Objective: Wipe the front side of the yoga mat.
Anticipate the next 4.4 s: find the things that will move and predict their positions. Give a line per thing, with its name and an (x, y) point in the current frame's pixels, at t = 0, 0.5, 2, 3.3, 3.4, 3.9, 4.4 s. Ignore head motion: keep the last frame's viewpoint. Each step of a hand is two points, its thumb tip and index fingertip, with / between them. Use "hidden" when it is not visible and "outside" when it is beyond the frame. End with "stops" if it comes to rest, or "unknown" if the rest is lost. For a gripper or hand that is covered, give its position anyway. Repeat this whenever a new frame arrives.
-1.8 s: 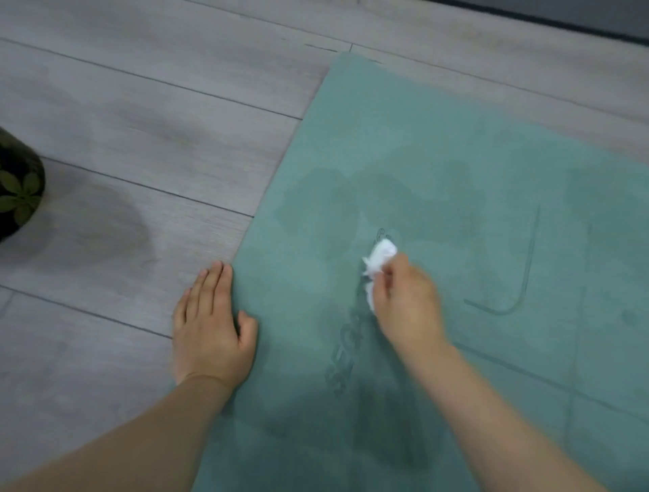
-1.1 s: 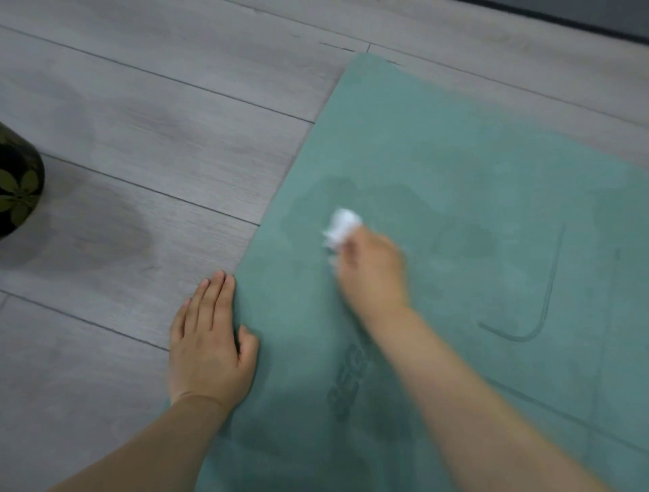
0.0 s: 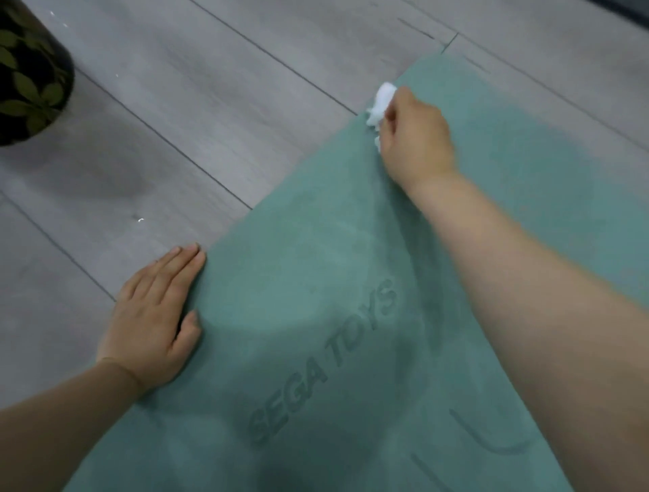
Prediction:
crumpled white wipe: (381, 107) (462, 51) (321, 343) (363, 316) (467, 155) (396, 331) (396, 480)
left hand: (198, 309)/(203, 255) (199, 309)/(205, 256) (292, 361)/(247, 324) stops
right hand: (395, 119)/(398, 111) (474, 59)/(481, 53) (362, 339)/(347, 326) (390, 323)/(386, 319) (479, 161)/(469, 155) (425, 339)/(412, 335) (429, 463)/(421, 475)

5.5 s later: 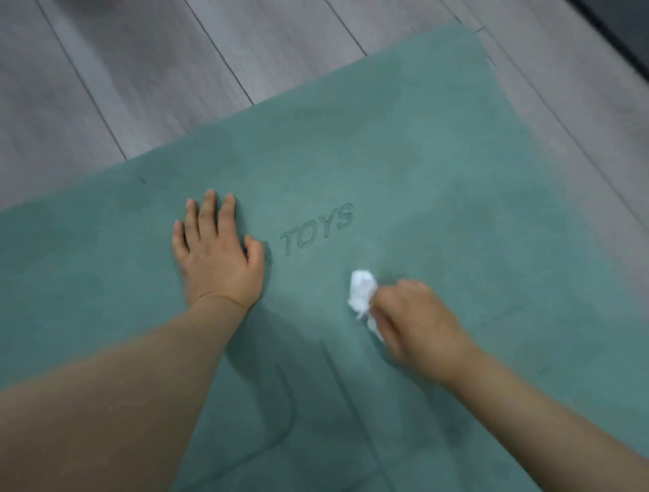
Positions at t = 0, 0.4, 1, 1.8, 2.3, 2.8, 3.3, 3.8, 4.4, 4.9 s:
crumpled white wipe: (363, 294) (304, 130) (348, 142) (343, 61) (394, 88) (541, 218) (472, 98) (420, 27) (472, 38) (535, 125)
left hand: (246, 239)/(223, 200) (246, 238)/(223, 201) (247, 236)/(222, 202) (246, 237)/(222, 203) (247, 237)/(221, 204) (248, 236)/(223, 203) (256, 246)/(264, 203) (259, 242)/(264, 208) stops
right hand: (381, 308)/(383, 310) (322, 143)/(321, 135) (356, 157)/(357, 154) (352, 74)/(353, 67) (407, 97)/(410, 100) (532, 233)/(534, 238) (476, 114)/(481, 118) (424, 30)/(430, 32) (470, 43)/(472, 47) (535, 133)/(541, 138)

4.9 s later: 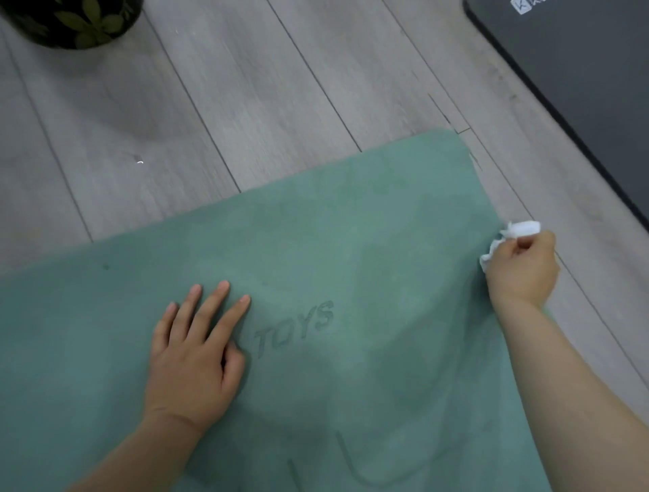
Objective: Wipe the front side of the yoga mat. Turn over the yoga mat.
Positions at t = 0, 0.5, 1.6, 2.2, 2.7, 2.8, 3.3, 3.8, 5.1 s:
green yoga mat: (319, 365) (319, 365) (303, 395) (325, 410) outside outside outside outside outside
crumpled white wipe: (515, 233) (304, 257) hidden outside outside outside outside outside outside
left hand: (229, 342)/(239, 298) (198, 321)/(168, 273) (138, 425)/(132, 374) (140, 412)/(136, 369) outside outside outside outside outside
right hand: (515, 242)/(521, 246) (312, 278)/(316, 282) (310, 296)/(317, 279) outside outside outside outside outside outside

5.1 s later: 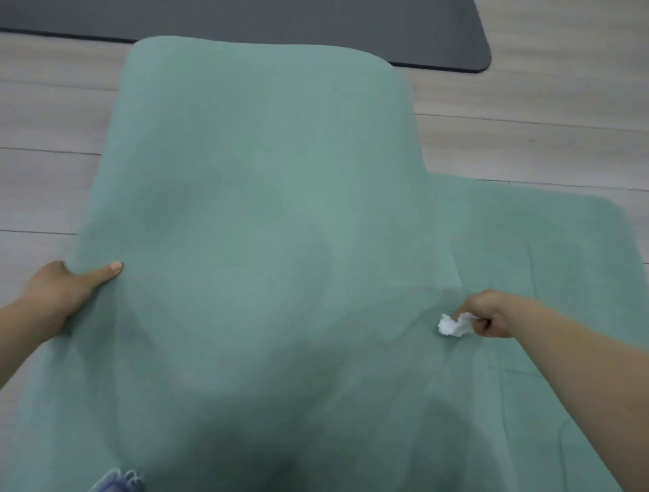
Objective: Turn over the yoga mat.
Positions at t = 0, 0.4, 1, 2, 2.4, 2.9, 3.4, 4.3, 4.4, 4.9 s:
green yoga mat: (304, 284) (304, 257) (384, 272) (424, 362) (392, 355) (366, 346) (292, 231) (316, 243) (314, 241) (277, 221)
crumpled white wipe: (456, 325) hidden hidden hidden (329, 414) (330, 357) (331, 300) (308, 299) (303, 299) (201, 251)
left hand: (126, 265)/(104, 274) (193, 143)/(163, 135) (312, 107)/(302, 159) (353, 216)/(340, 198) (244, 238)/(203, 228) (224, 258)/(219, 248) (150, 162)/(143, 155) (158, 239)/(143, 229) (163, 232)/(148, 221) (128, 250)/(119, 213)

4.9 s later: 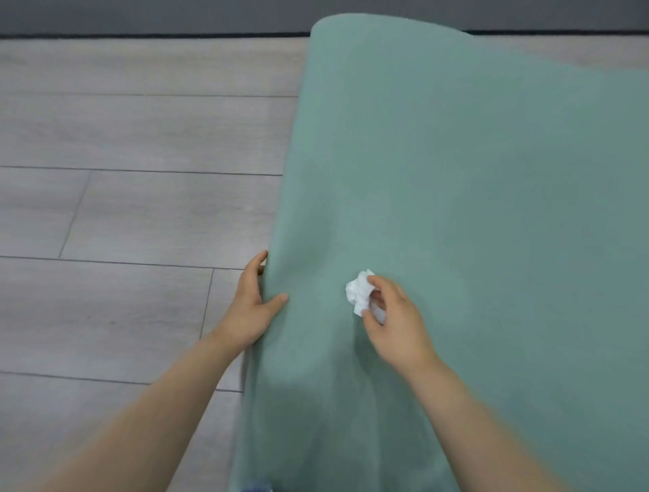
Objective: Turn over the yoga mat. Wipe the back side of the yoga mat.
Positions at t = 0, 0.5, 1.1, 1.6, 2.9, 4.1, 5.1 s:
green yoga mat: (467, 264) (441, 259) (441, 256) (438, 268) (456, 293) (512, 457) outside
crumpled white wipe: (360, 293) (300, 259) (357, 245) (441, 271) (416, 312) (291, 366) outside
left hand: (286, 295)/(270, 251) (272, 291)/(278, 271) (271, 298)/(268, 274) (266, 301)/(266, 274) (266, 288)/(264, 277) (283, 334)/(289, 333) outside
right hand: (367, 310)/(363, 285) (307, 258)/(308, 247) (364, 254)/(358, 245) (443, 269)/(456, 280) (429, 326)/(424, 319) (297, 377)/(298, 371) outside

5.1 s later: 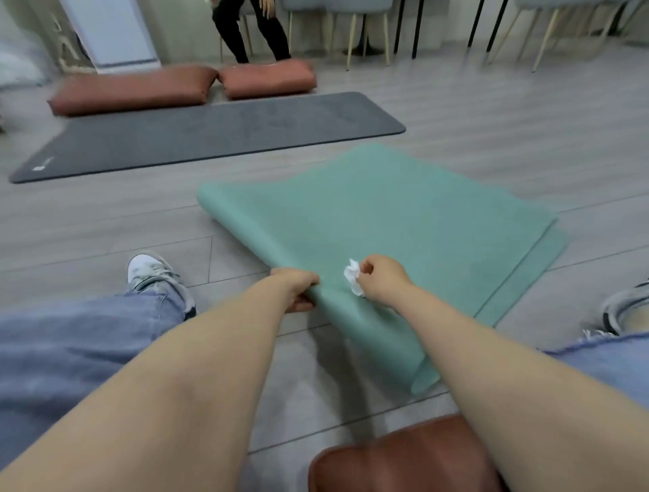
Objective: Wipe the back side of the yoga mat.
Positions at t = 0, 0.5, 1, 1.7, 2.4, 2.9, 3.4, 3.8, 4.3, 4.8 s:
green yoga mat: (396, 238) (369, 250) (364, 244) stops
crumpled white wipe: (354, 276) (301, 331) (355, 278) (338, 301) (348, 333) (408, 284) (369, 323) (334, 401) (422, 310) (450, 313)
left hand: (319, 282)/(305, 280) (295, 308)/(275, 306) (284, 307)/(252, 293) (286, 307)/(250, 291) (288, 305)/(257, 284) (321, 306)/(317, 287) (333, 322)/(325, 295) (333, 322)/(325, 294) stops
right hand: (356, 271)/(363, 280) (313, 333)/(307, 331) (352, 282)/(360, 285) (344, 306)/(342, 306) (358, 335)/(352, 338) (412, 288)/(414, 291) (378, 329)/(375, 328) (337, 404)/(346, 405) (428, 314)/(427, 313) (456, 314)/(457, 313)

